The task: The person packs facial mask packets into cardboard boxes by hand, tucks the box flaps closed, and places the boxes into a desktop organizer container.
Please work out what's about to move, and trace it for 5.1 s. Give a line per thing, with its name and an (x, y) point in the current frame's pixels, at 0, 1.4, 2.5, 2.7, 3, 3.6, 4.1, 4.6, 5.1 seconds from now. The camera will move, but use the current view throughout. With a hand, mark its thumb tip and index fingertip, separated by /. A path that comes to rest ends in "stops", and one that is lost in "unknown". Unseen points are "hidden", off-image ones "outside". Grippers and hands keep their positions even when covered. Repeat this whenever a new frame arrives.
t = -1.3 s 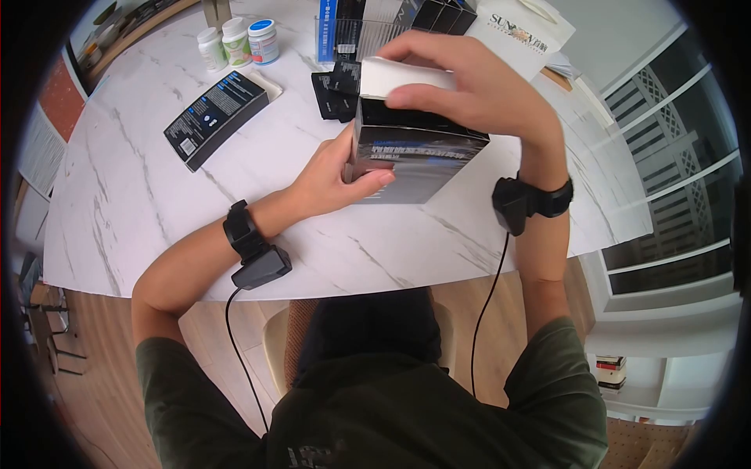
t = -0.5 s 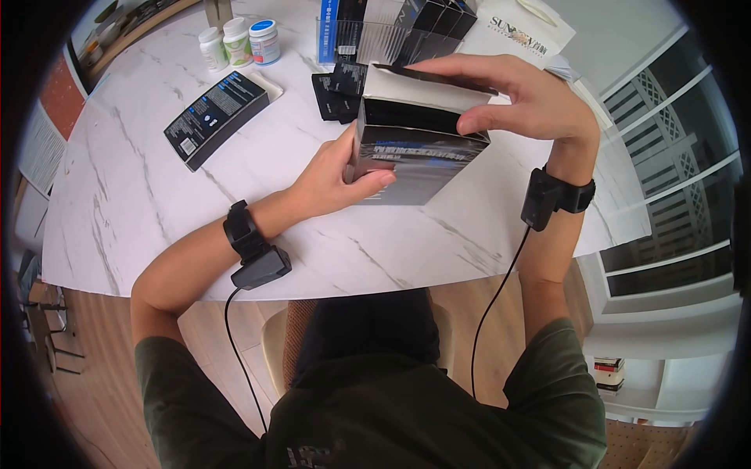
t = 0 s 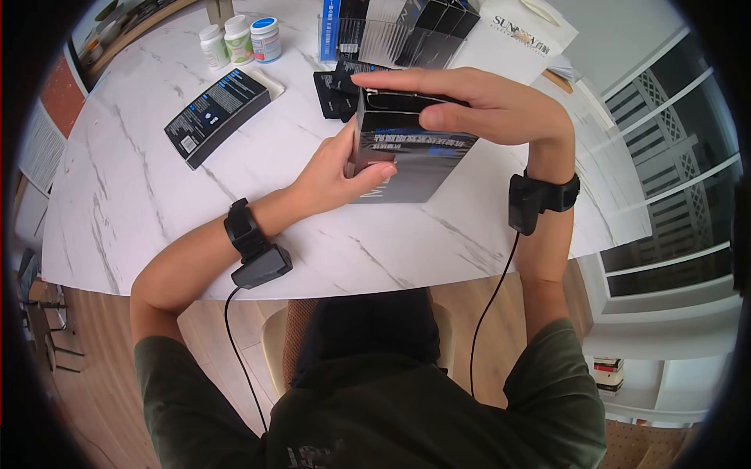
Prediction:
black MEN mask box: (413, 150) (396, 171) (468, 11) outside outside (396, 23) (393, 24) (402, 26) (402, 26)
left hand: (391, 172)/(388, 120) (389, 181)/(386, 124) (383, 153)/(369, 96) (388, 158)/(377, 104) (388, 163)/(383, 108) (389, 164)/(387, 110) (387, 164)/(388, 111) (388, 174)/(396, 169) (392, 180)/(400, 170)
right hand: (424, 125)/(370, 81) (387, 163)/(343, 77) outside outside outside outside outside (259, 69)/(284, 55) (249, 96)/(276, 90)

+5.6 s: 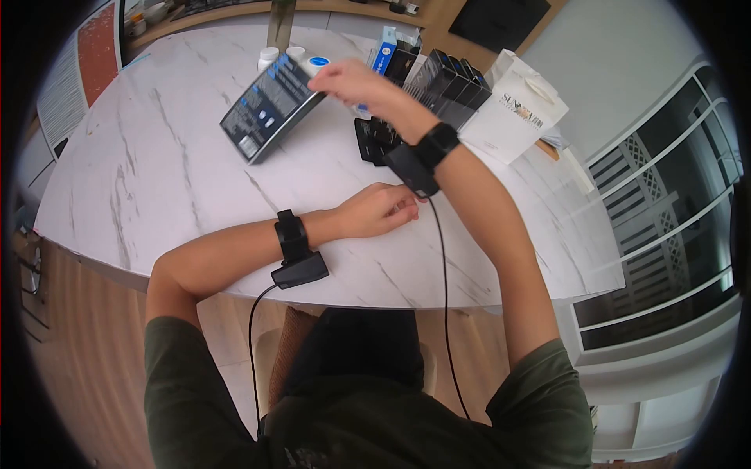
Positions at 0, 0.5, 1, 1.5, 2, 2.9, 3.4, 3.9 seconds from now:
black mask box with blue print: (272, 108) (463, 107) (458, 189) (446, 194) (444, 192) (440, 190) stops
bunch of black mask packets: (375, 138) (375, 138) (375, 138) (375, 138) (415, 131) hidden hidden hidden
left hand: (411, 213)/(420, 204) (407, 199)/(421, 185) (415, 194)/(397, 124) (414, 199)/(407, 139) (415, 199)/(407, 140) (416, 198)/(409, 162) (418, 196)/(409, 169) (414, 196)/(406, 169)
right hand: (311, 84)/(316, 90) (516, 99)/(517, 102) (488, 168)/(496, 171) (477, 145)/(469, 150) (427, 164)/(422, 137) (420, 159)/(416, 141) (418, 156)/(414, 136) (426, 162)/(421, 144)

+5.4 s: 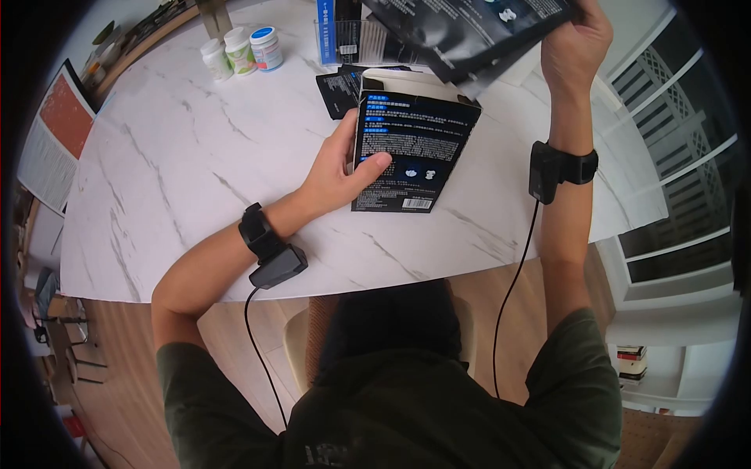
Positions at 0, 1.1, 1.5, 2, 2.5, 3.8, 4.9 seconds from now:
bunch of black mask packets: (469, 29) (450, 29) (465, 31) (454, 32) (437, 45) (424, 97) (423, 95)
right hand: outside (503, 11)/outside (510, 15)/(511, 3) (513, 17)/(507, 4) (490, 41)/(480, 37) (409, 85)/(395, 72) (413, 93)/(403, 67)

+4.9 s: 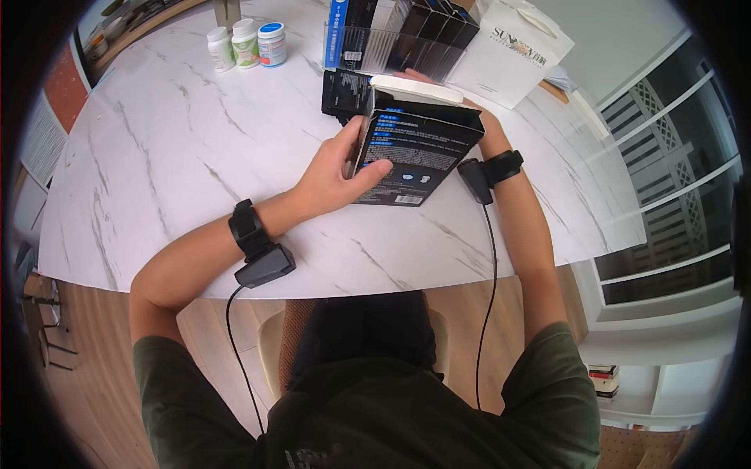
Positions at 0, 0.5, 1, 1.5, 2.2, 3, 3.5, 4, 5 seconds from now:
bunch of black MEN mask packets: (354, 90) (351, 88) (399, 60) (456, 47) (441, 70) (479, 38) (543, 29) (464, 62) (497, 66)
left hand: (390, 164)/(384, 133) (387, 164)/(382, 130) (385, 164)/(382, 132) (384, 164)/(380, 132) (387, 164)/(382, 131) (385, 165)/(380, 133) (384, 163)/(377, 134) (387, 165)/(381, 135) (383, 163)/(380, 111)
right hand: (411, 107)/(404, 79) (413, 111)/(402, 93) (433, 80)/(437, 82) (489, 31)/(483, 30) (460, 56)/(464, 55) (519, 23)/(522, 15) (588, 13)/(593, 1) (515, 18)/(519, 2) (553, 27)/(563, 10)

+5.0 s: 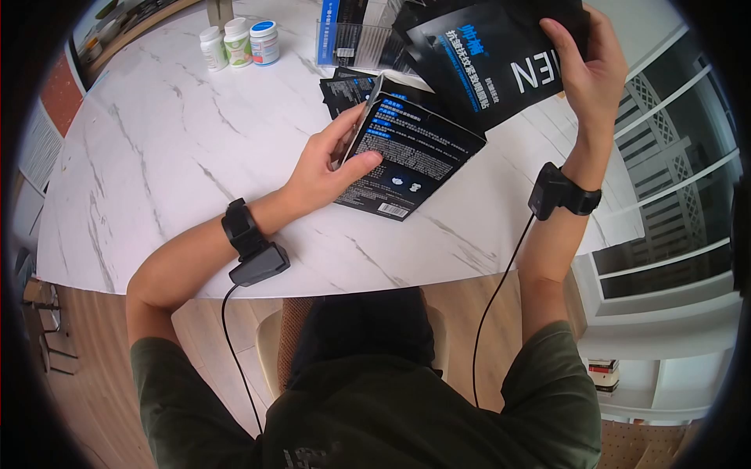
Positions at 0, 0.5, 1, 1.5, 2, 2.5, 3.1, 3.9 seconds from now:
bunch of black MEN mask packets: (493, 59) (484, 66) (479, 45) (504, 57) (522, 65) (500, 58) (488, 74) (475, 72)
left hand: (378, 159)/(374, 107) (379, 162)/(374, 117) (380, 169)/(375, 112) (381, 166)/(372, 108) (378, 160)/(367, 103) (381, 173)/(372, 107) (383, 173)/(369, 98) (380, 172)/(360, 88)
right hand: (549, 20)/(559, 2) (556, 17)/outside outside (576, 32)/(597, 10) (599, 44)/(610, 22) (566, 26)/(574, 5) (564, 42)/(563, 14) (563, 25)/outside

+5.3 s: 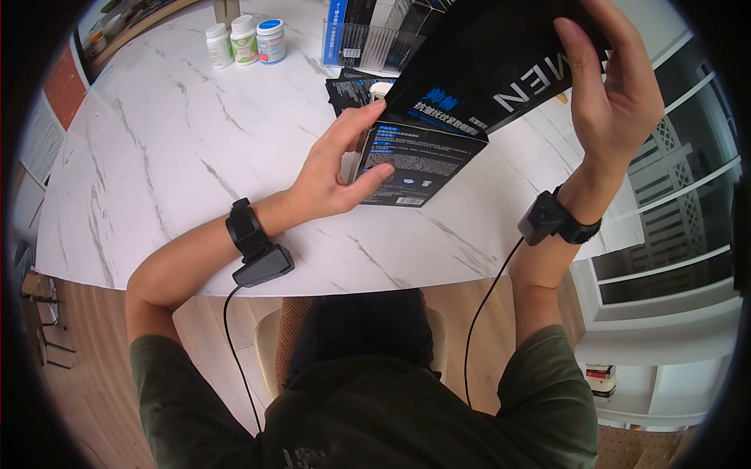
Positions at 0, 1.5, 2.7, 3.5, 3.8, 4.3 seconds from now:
black mask box with blue print: (417, 161) (415, 158) (416, 152) (422, 138) (423, 144) (424, 146)
bunch of black MEN mask packets: (493, 68) (487, 58) (499, 57) (558, 42) (564, 68) (551, 75)
left hand: (387, 170)/(382, 101) (384, 166)/(381, 104) (389, 166)/(365, 89) (379, 162)/(357, 95) (380, 164)/(360, 95) (385, 172)/(370, 102)
right hand: (573, 15)/outside (548, 78)/(535, 43) (516, 70)/(522, 45) (590, 38)/(597, 37) (596, 77)/(623, 34) (555, 101)/(567, 64)

